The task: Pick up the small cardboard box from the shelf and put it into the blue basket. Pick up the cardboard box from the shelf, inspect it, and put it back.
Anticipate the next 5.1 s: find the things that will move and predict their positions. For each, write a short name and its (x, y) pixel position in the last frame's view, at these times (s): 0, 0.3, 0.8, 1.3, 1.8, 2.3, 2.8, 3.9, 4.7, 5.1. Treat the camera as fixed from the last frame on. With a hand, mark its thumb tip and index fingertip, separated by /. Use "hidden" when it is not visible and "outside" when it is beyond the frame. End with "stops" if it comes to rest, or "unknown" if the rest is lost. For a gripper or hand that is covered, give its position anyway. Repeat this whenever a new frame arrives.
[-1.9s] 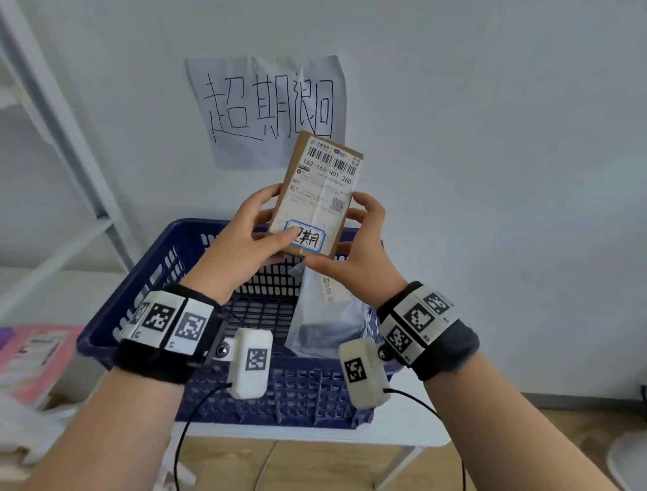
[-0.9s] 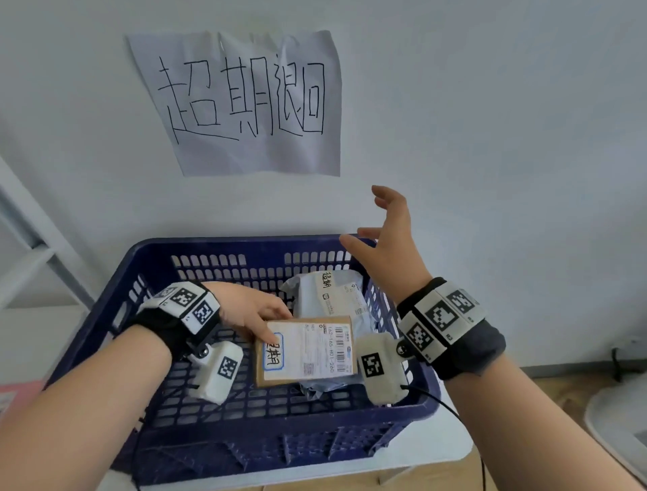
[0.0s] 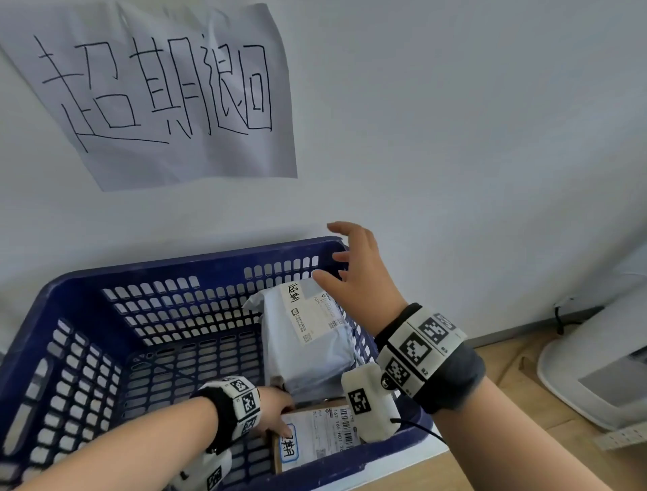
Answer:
left hand: (293, 429)/(290, 403) (292, 432)/(290, 405) (293, 428)/(296, 404) (277, 338)/(281, 315) (253, 296)/(229, 227) (190, 337)/(122, 230) unknown
right hand: (314, 269)/(326, 225) (302, 288)/(298, 262) (302, 295)/(298, 270) (274, 298)/(271, 255) (263, 302)/(264, 238) (249, 301)/(256, 208) outside unknown

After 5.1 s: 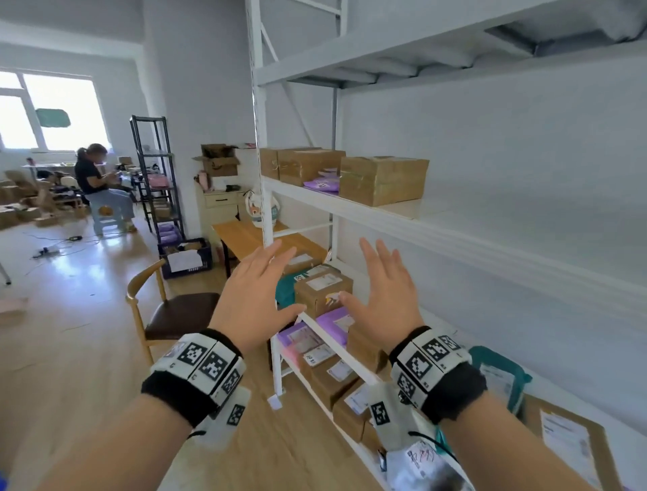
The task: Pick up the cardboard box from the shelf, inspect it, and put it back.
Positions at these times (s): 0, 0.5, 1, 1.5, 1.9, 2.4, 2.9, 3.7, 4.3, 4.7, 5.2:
taped cardboard box with yellow-cornered label: (383, 180) (383, 180) (383, 180) (383, 180) (386, 185) (384, 180) (379, 170) (370, 161) (368, 176) (367, 171) (363, 185)
left hand: (306, 305)/(293, 245) (323, 252)/(318, 211) (342, 208)/(337, 172) (348, 184)/(350, 149) (356, 185)/(359, 149) (353, 184)/(355, 156) (345, 181)/(345, 158) (324, 178)/(324, 168) (316, 198)/(320, 172) (313, 195)/(318, 171) (303, 198)/(314, 183)
right hand: (340, 286)/(363, 232) (339, 230)/(358, 193) (347, 192)/(368, 157) (358, 179)/(383, 147) (363, 182)/(391, 154) (361, 185)/(380, 159) (357, 188)/(368, 160) (338, 185)/(370, 165) (334, 196)/(366, 175) (335, 200)/(366, 177) (330, 210)/(364, 190)

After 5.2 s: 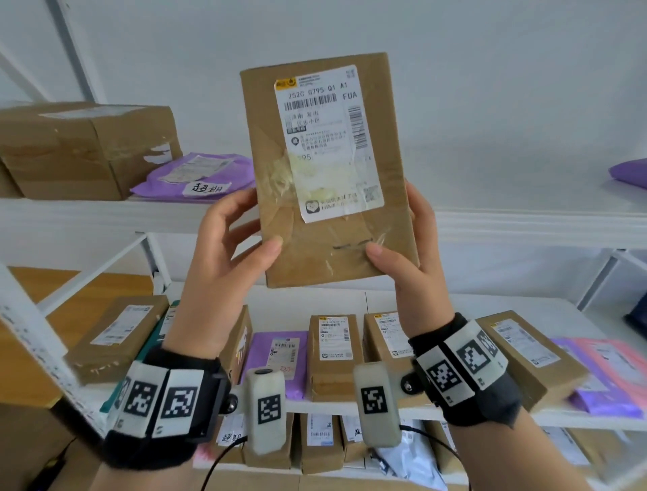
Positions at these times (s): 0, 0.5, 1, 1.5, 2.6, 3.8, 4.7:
taped cardboard box with yellow-cornered label: (327, 170) (331, 225) (322, 247) (299, 239) (348, 225) (300, 205) (313, 195)
left hand: (276, 241)/(257, 191) (249, 227)/(230, 182) (212, 222)/(240, 202) (230, 265)/(234, 210) (274, 266)/(267, 200) (237, 230)/(275, 225) (252, 210)/(277, 203)
right hand: (369, 246)/(393, 183) (402, 272)/(395, 219) (410, 274)/(388, 221) (373, 309)/(371, 219) (400, 261)/(375, 245) (377, 243)/(371, 193) (395, 282)/(391, 187)

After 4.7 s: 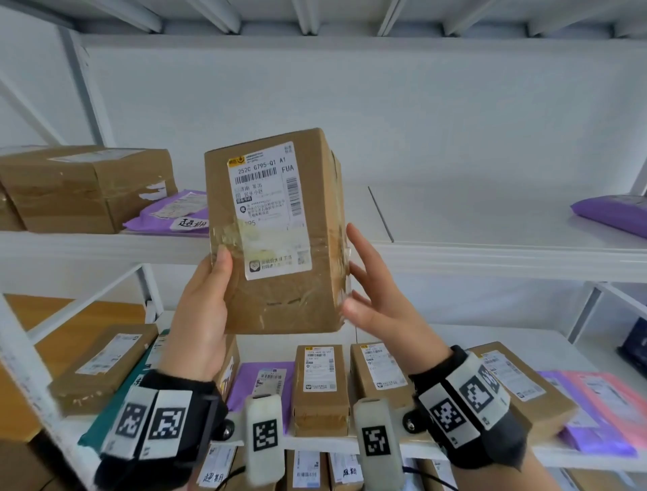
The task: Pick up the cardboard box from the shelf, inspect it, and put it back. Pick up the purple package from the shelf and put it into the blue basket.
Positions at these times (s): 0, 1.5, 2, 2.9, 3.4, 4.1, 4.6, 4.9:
taped cardboard box with yellow-cornered label: (277, 233) (462, 194) (564, 204) (547, 207) (540, 204) stops
left hand: (225, 245)/(250, 238) (434, 214)/(428, 179) (462, 232)/(457, 190) (568, 222)/(542, 178) (506, 205)/(489, 159) (347, 188)/(338, 145) (238, 191)/(225, 147) (169, 187)/(160, 149)
right hand: (338, 311)/(347, 225) (513, 188)/(513, 183) (625, 190)/(621, 193) (615, 192)/(612, 197) (589, 152)/outside (379, 170)/(394, 120) (276, 177)/(288, 127) (226, 180)/(235, 136)

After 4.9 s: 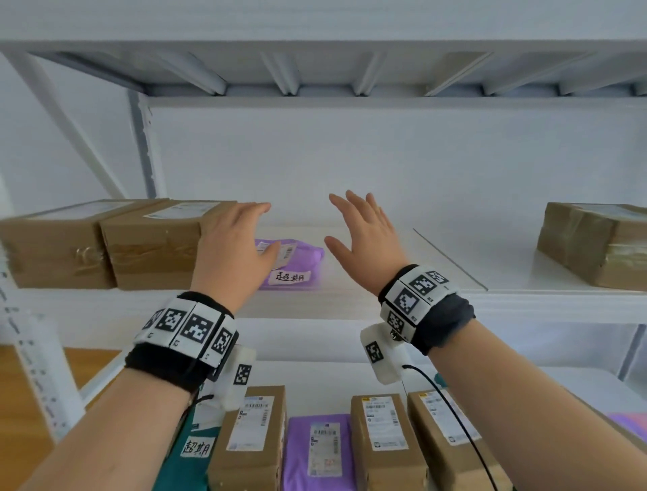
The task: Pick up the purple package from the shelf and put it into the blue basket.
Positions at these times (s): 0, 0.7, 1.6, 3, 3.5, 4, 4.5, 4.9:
purple mailer with handwritten sticker: (288, 263) (288, 263) (277, 264) (301, 238) (313, 242) (317, 246) (314, 257) (307, 255)
left hand: (273, 243)/(265, 207) (266, 268)/(265, 234) (273, 285)/(268, 255) (266, 255)/(268, 248) (276, 251)/(274, 247) (285, 262)/(280, 256) (282, 252)/(279, 256) (277, 250)/(272, 259)
right hand: (329, 235)/(334, 193) (322, 253)/(322, 224) (325, 263)/(317, 245) (325, 235)/(332, 220) (331, 240)/(343, 223) (341, 248)/(349, 229) (337, 256)/(344, 235) (334, 261)/(333, 250)

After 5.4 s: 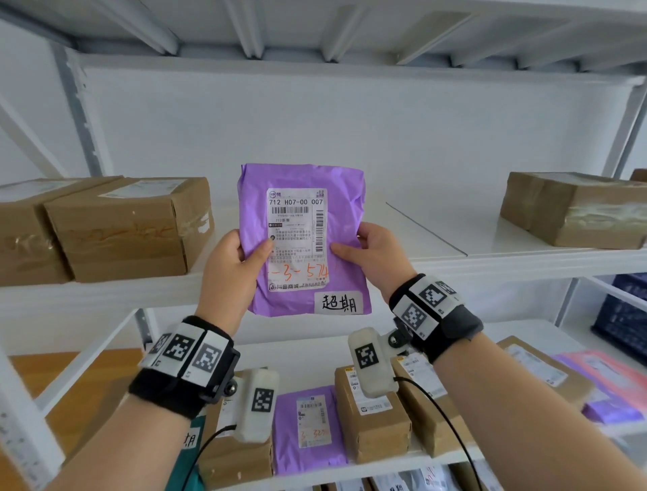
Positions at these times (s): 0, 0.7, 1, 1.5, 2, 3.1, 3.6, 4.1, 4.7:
purple mailer with handwritten sticker: (303, 239) (421, 251) (614, 274) outside outside outside outside outside outside
left hand: (271, 236)/(264, 244) (390, 246)/(379, 252) (578, 266)/(554, 269) outside outside outside outside outside outside
right hand: (329, 246)/(334, 241) (451, 263)/(454, 256) outside outside outside outside outside outside outside

